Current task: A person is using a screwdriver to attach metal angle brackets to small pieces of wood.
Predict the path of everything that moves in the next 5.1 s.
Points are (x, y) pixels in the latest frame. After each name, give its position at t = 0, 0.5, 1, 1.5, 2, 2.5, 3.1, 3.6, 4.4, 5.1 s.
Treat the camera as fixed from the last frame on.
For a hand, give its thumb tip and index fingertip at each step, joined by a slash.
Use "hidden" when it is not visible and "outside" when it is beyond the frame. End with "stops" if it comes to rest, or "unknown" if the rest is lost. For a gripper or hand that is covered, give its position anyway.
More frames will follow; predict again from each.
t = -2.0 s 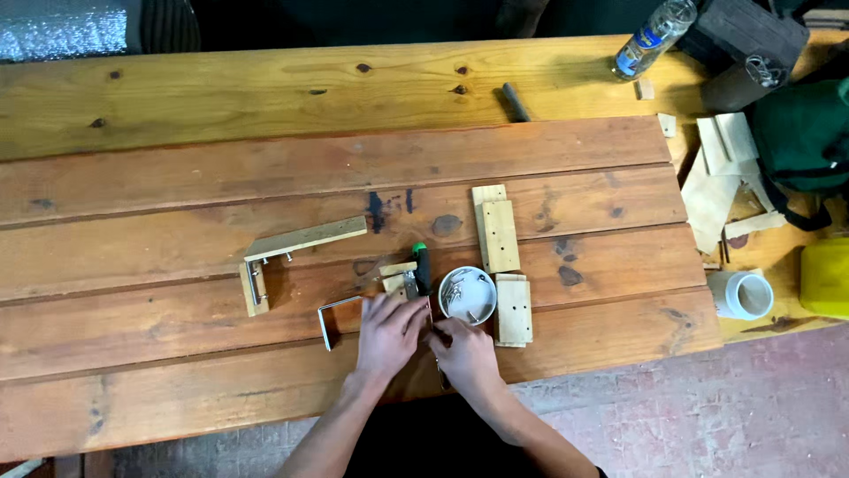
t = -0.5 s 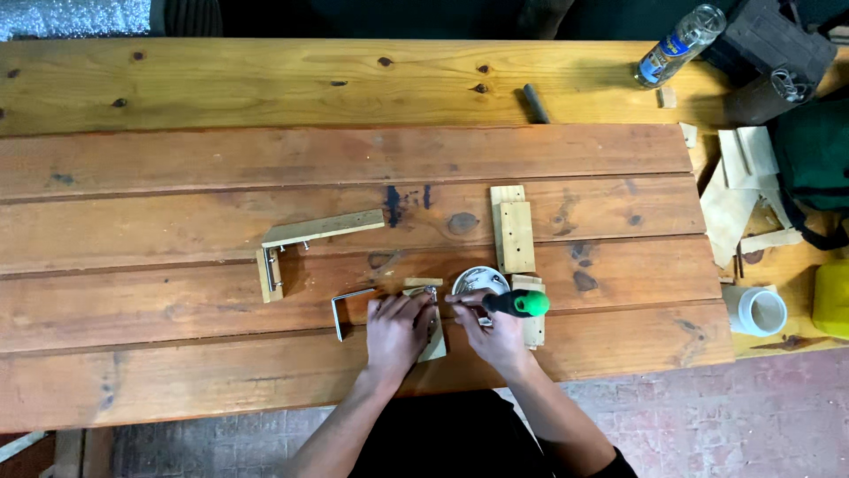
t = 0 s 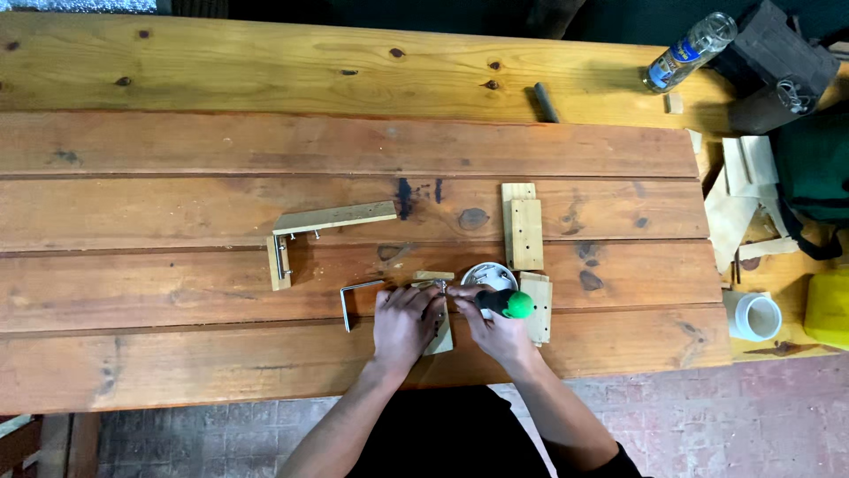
green and black screwdriver: (487, 300) (497, 308) (481, 298) (476, 267) (451, 279) stops
metal angle bracket: (442, 288) (442, 286) (440, 285) (441, 284) (441, 283) (439, 285) (438, 299) (437, 309) (439, 285) (446, 288)
left hand: (445, 297)/(439, 291) (442, 297)/(439, 290) (441, 297)/(439, 292) (441, 298)/(439, 288) (441, 295)/(442, 291) (444, 289)/(436, 292) (428, 294)/(422, 311) (432, 293)/(415, 313) (446, 296)/(436, 296) (480, 285)/(477, 281)
right hand: (455, 292)/(454, 292) (457, 299)/(454, 293) (452, 292)/(447, 288) (466, 312)/(470, 305) (445, 320)/(451, 314) (450, 324)/(452, 321) (447, 319)/(455, 330) (444, 322)/(451, 320) (448, 322)/(453, 320) (453, 333)/(455, 335)

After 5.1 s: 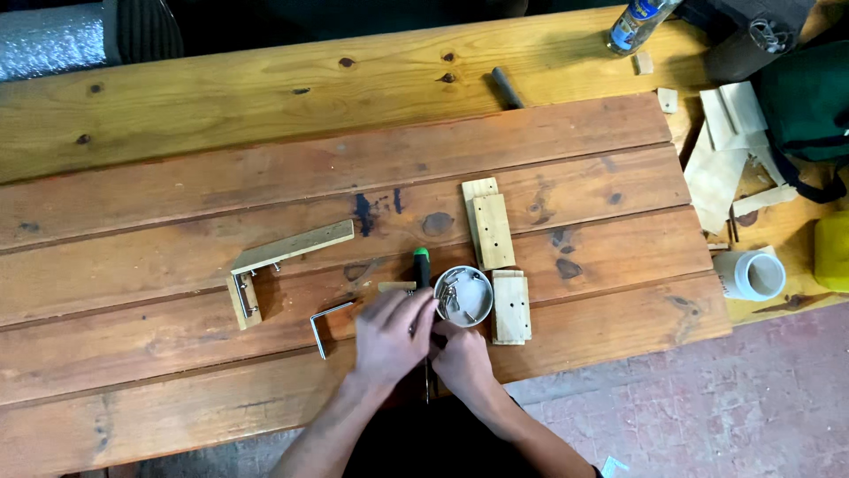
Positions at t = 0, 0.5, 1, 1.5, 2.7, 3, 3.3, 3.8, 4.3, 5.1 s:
green and black screwdriver: (423, 281) (451, 287) (491, 302) (461, 326) (426, 340) (418, 347) (436, 279) (419, 298) stops
small wooden block: (395, 285) (373, 297) (405, 319) stops
metal angle bracket: (412, 301) (413, 305) (392, 307) (395, 306) (396, 302) (396, 302) (395, 302) (392, 310) stops
left hand: (435, 299)/(432, 294) (382, 296)/(379, 289) (391, 331)/(386, 317) (394, 334)/(389, 323) (398, 331)/(398, 322) (399, 329)/(397, 320) (396, 330)/(399, 325) (411, 336)/(392, 331) (396, 336)/(393, 333) (388, 341)/(395, 327)
right hand: (432, 343)/(435, 345) (440, 329)/(444, 330) (447, 322)/(451, 315) (415, 328)/(425, 325) (400, 338)/(399, 338) (393, 342)/(385, 341) (434, 322)/(433, 315) (430, 336)/(435, 323) (407, 355)/(403, 348) (396, 341)/(397, 334)

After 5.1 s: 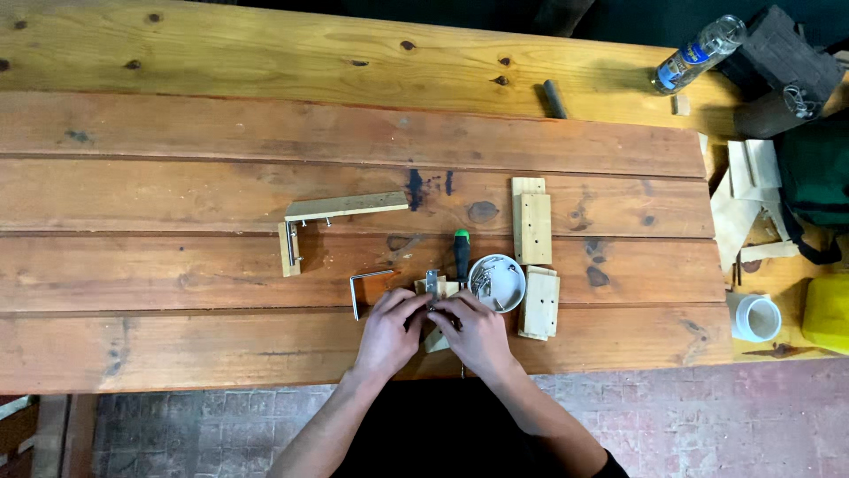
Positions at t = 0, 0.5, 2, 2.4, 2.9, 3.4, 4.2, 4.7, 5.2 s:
green and black screwdriver: (462, 276) (462, 276) (520, 297) (490, 292) (471, 287) (472, 309) (475, 301) (472, 290) (454, 273)
small wooden block: (447, 291) (447, 301) (447, 313) (442, 314) (444, 315) (442, 318) (445, 317) (444, 313) (447, 310)
right hand: (433, 312)/(435, 306) (464, 309)/(460, 305) (457, 297)/(461, 293) (444, 295)/(435, 292) (436, 297)/(429, 291) (433, 307)/(441, 300) (439, 299)/(445, 290) (444, 296)/(447, 315) (459, 323)/(463, 314)

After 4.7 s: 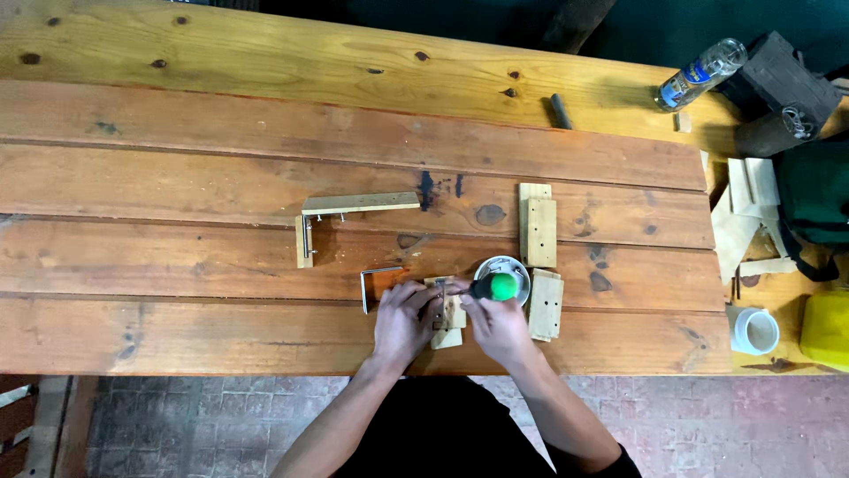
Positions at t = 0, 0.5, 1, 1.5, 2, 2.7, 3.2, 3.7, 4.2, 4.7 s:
green and black screwdriver: (482, 288) (464, 271) stops
short drilled wooden plank: (446, 333) (446, 333) (446, 333) (446, 333) (446, 333) (446, 333) (446, 333) (446, 333) (438, 297) (483, 302)
small wooden block: (452, 312) (455, 308) (456, 311) (456, 313) (457, 315) hidden hidden (447, 314) (444, 311) (484, 312)
metal angle bracket: (439, 288) (442, 294) (449, 276) (436, 280) (437, 268) (394, 283) (369, 268) (359, 269) stops
left hand: (439, 302)/(443, 292) (442, 298)/(435, 297) (483, 300)/(486, 295) (479, 290)/(475, 276) (447, 296)/(453, 285) (380, 310)/(385, 302) (353, 289)/(349, 290) (410, 325)/(405, 308) (436, 337)/(430, 307) (475, 338)/(468, 305)
right hand: (455, 292)/(456, 311) (467, 322)/(470, 313) (476, 333)/(476, 325) (471, 332)/(470, 320) (474, 320)/(483, 328) (410, 289)/(409, 276) (386, 269)/(391, 266) (445, 295)/(452, 285) (454, 332)/(461, 306) (497, 338)/(502, 309)

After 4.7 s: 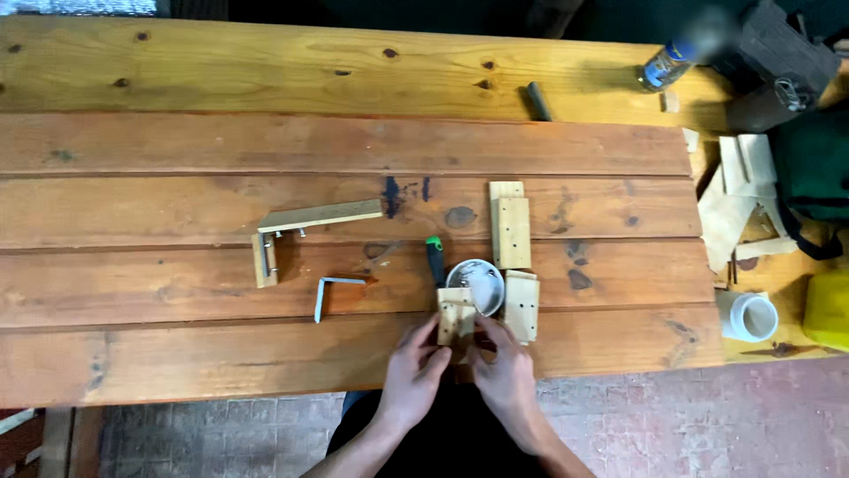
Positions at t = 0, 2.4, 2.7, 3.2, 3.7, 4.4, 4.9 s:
green and black screwdriver: (439, 279) (439, 279) (439, 279) (439, 279) (439, 279) (439, 279) (482, 279)
short drilled wooden plank: (455, 311) (513, 215) stops
small wooden block: (458, 320) (516, 240) stops
long L-shaped wood and bracket assembly: (304, 218) (304, 218) (296, 219) (350, 284) (382, 319) (386, 311) (393, 316)
left hand: (447, 349)/(440, 315) (270, 467)/(258, 468) (248, 359)/(254, 355) (294, 300)/(293, 294) (365, 270)/(362, 260) (380, 262)/(383, 248) (388, 306)/(393, 293)
right hand: (472, 347)/(477, 316) (306, 252)/(303, 223) (282, 229)/(276, 222) (343, 253)/(346, 245) (389, 291)/(393, 280) (433, 323)/(446, 320) (442, 304)/(447, 301)

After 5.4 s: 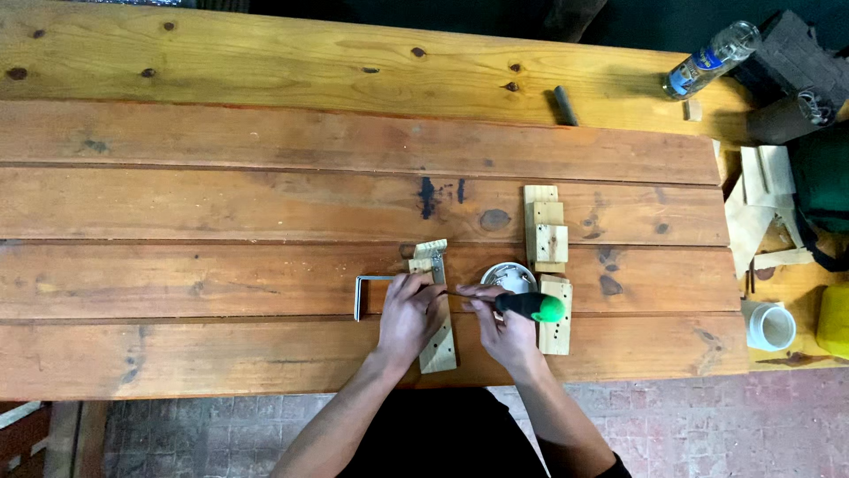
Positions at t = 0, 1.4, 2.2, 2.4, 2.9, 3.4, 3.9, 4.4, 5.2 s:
green and black screwdriver: (505, 303) (515, 294) (488, 279) (488, 279) (488, 279) (488, 279) (557, 278) (522, 283) (502, 283)
long L-shaped wood and bracket assembly: (436, 312) (443, 305) (445, 309) (445, 307) (439, 279) (446, 306) (446, 326) stops
left hand: (442, 296)/(445, 291) (456, 290)/(458, 286) (454, 287)/(451, 287) (453, 286)/(451, 283) (504, 306)/(503, 302) (453, 275)/(448, 263) (456, 290)/(453, 286) stops
right hand: (468, 297)/(472, 294) (478, 289)/(476, 289) (455, 327)/(463, 328) (452, 328)/(460, 331) (465, 339)/(467, 335) (453, 327)/(466, 339) (496, 297)/(504, 293) (476, 283)/(487, 284) (477, 279)/(478, 287)

